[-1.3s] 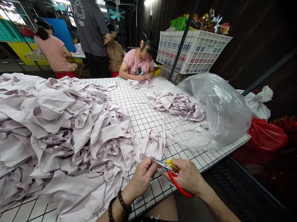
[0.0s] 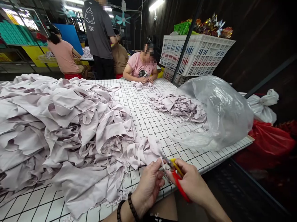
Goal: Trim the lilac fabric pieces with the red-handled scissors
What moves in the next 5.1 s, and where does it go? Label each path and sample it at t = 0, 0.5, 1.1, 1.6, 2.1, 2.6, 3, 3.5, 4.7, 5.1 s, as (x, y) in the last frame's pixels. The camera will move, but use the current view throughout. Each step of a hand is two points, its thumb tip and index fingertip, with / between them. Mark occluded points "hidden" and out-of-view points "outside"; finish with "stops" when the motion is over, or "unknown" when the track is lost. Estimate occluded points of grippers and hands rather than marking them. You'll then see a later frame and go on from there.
red and yellow handled scissors: (174, 172) (166, 147) (171, 160) (167, 166) (167, 167) (171, 162) (165, 114) (159, 112) (184, 122) (188, 133)
lilac fabric piece: (146, 152) (144, 154) (148, 153) (145, 154) (145, 153) (152, 157) (137, 138) hidden hidden hidden
lilac fabric piece: hidden hidden hidden hidden hidden hidden hidden hidden (159, 144) (167, 147)
left hand: (161, 158)/(161, 163) (156, 164)/(159, 167) (152, 157)/(154, 160) (153, 160)/(157, 164) (153, 160)/(155, 166) (152, 160)/(152, 157) (128, 132)/(131, 129) (119, 115)/(116, 104) (142, 123)/(143, 127) (167, 153)/(167, 152)
right hand: (171, 170)/(171, 168) (159, 147)/(161, 145) (161, 163)/(166, 162) (162, 173)/(171, 167) (161, 171)/(170, 169) (167, 167)/(177, 167) (163, 117)/(166, 116) (161, 114)/(160, 112) (176, 122)/(181, 121) unknown

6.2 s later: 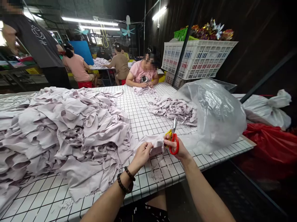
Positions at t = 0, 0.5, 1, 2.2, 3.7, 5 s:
red and yellow handled scissors: (173, 137) (163, 136) (159, 138) (145, 149) (157, 143) (162, 135)
lilac fabric piece: (153, 144) (144, 142) (141, 141) (133, 142) (136, 142) (143, 165)
left hand: (152, 144)/(154, 148) (149, 146)/(150, 154) (140, 145)/(145, 146) (131, 140)/(134, 144) (129, 135)/(132, 138) (141, 152)/(141, 155)
right hand: (165, 140)/(168, 138) (153, 137)/(157, 139) (148, 140)/(153, 140) (141, 156)/(148, 152) (149, 149)/(153, 147) (154, 139)/(159, 138)

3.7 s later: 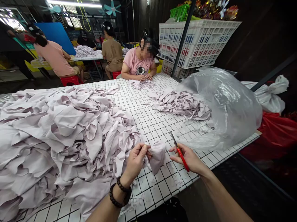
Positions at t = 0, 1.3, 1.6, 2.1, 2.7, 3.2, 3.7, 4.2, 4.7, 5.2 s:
red and yellow handled scissors: (179, 151) (180, 140) (202, 137) (177, 165) (175, 141) (183, 131) (187, 134) (182, 164) (173, 158) (175, 164)
lilac fabric piece: (156, 154) (165, 176) (168, 155) (170, 151) (168, 159) (168, 162) (165, 158) (158, 159) (162, 166) (162, 169)
left hand: (147, 146)/(150, 148) (159, 162)/(159, 164) (149, 136)/(150, 137) (152, 132)/(152, 129) (161, 160)/(158, 157) (159, 171)/(157, 172) (145, 157)/(145, 161) (176, 158)/(184, 167) (161, 161)/(164, 165) (157, 158)/(161, 163)
right hand: (171, 159)/(174, 155) (173, 145)/(177, 143) (190, 139)/(197, 138) (169, 167)/(173, 164) (176, 144)/(176, 142) (181, 135)/(181, 133) (181, 135)/(184, 133) (182, 167)/(184, 168) (164, 158)/(167, 154) (171, 170)/(178, 165)

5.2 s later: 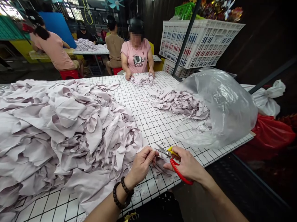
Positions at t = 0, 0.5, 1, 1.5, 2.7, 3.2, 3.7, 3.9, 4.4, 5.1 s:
red and yellow handled scissors: (171, 158) (169, 159) (169, 162) (182, 157) (173, 153) (162, 100) (164, 116) (163, 145) (162, 143) (170, 141)
lilac fabric piece: (159, 162) (157, 159) (157, 158) (163, 164) (82, 85) hidden hidden hidden hidden hidden
lilac fabric piece: hidden hidden hidden hidden hidden (163, 91) (159, 108) (157, 127) (159, 130) (159, 130)
left hand: (155, 152)/(158, 157) (157, 154)/(158, 161) (156, 155)/(159, 161) (149, 154)/(153, 148) (85, 93)/(83, 88) unknown
right hand: (167, 164)/(174, 160) (164, 165)/(173, 162) (165, 164)/(175, 165) (176, 158)/(185, 162) (168, 154)/(176, 155) (160, 100)/(162, 99) (157, 117)/(160, 115) (159, 146)/(161, 144) (158, 145)/(162, 146) (160, 139)/(165, 140)

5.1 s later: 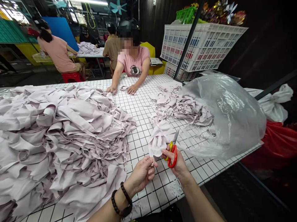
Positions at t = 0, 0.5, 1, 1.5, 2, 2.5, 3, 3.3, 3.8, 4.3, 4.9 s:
red and yellow handled scissors: (173, 151) (169, 156) (171, 165) (168, 165) (167, 166) (174, 161) (156, 128) (168, 142) (176, 172) (169, 149) (176, 157)
lilac fabric piece: (161, 139) (160, 138) (161, 139) (162, 139) (161, 141) (160, 141) (151, 148) (149, 149) (155, 152) (152, 153) (152, 152)
left hand: (154, 158)/(153, 162) (154, 160)/(155, 162) (156, 158)/(158, 161) (158, 159)/(160, 161) (156, 159)/(158, 162) (155, 159)/(156, 164) (139, 157)/(138, 159) (158, 150)/(167, 160) (165, 152)/(167, 160) (165, 158)/(167, 160) (159, 153)/(161, 157)
right hand: (162, 149)/(167, 150) (159, 155)/(163, 153) (167, 172)/(173, 168) (162, 171)/(171, 167) (164, 169)/(172, 170) (170, 160)/(177, 162) (157, 130)/(156, 130) (169, 141)/(169, 143) (175, 172)/(176, 172) (165, 153)/(165, 148) (168, 161)/(174, 159)

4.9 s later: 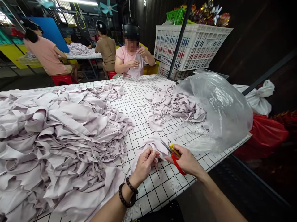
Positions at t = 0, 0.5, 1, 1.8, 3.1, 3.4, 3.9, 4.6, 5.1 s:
red and yellow handled scissors: (173, 154) (169, 159) (170, 161) (170, 130) (156, 166) (162, 178) (160, 161) (157, 140) (161, 144)
lilac fabric piece: (149, 151) (150, 151) (150, 151) (127, 134) hidden hidden hidden hidden hidden
lilac fabric piece: (155, 121) (155, 121) (155, 121) (155, 121) (157, 132) (158, 138) (156, 140) (147, 145) (150, 141)
left hand: (156, 151)/(159, 155) (159, 155)/(161, 160) (159, 156)/(160, 161) (125, 132)/(125, 127) (154, 144)/(157, 148) (157, 157)/(159, 156) (155, 166)/(152, 156) (151, 154)/(155, 156) (150, 153)/(154, 157)
right hand: (166, 159)/(171, 156) (166, 165)/(172, 161) (166, 164)/(174, 163) (165, 129)/(167, 130) (157, 169)/(157, 167) (161, 183)/(161, 180) unknown

